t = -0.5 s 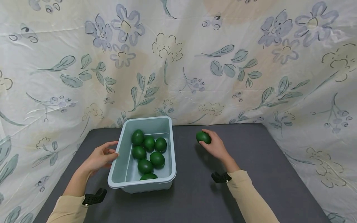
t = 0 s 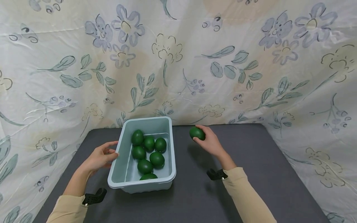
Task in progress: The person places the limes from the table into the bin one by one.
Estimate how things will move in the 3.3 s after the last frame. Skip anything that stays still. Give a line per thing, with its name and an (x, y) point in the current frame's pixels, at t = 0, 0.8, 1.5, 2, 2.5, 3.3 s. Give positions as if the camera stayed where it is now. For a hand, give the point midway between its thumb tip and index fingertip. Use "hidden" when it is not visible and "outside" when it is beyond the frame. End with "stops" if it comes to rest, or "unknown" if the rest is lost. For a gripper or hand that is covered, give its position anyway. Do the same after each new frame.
green lime: (197, 134) (179, 129) (164, 127) (155, 129) (148, 132) (135, 157)
right hand: (196, 132) (177, 128) (162, 126) (153, 128) (146, 131) (146, 132)

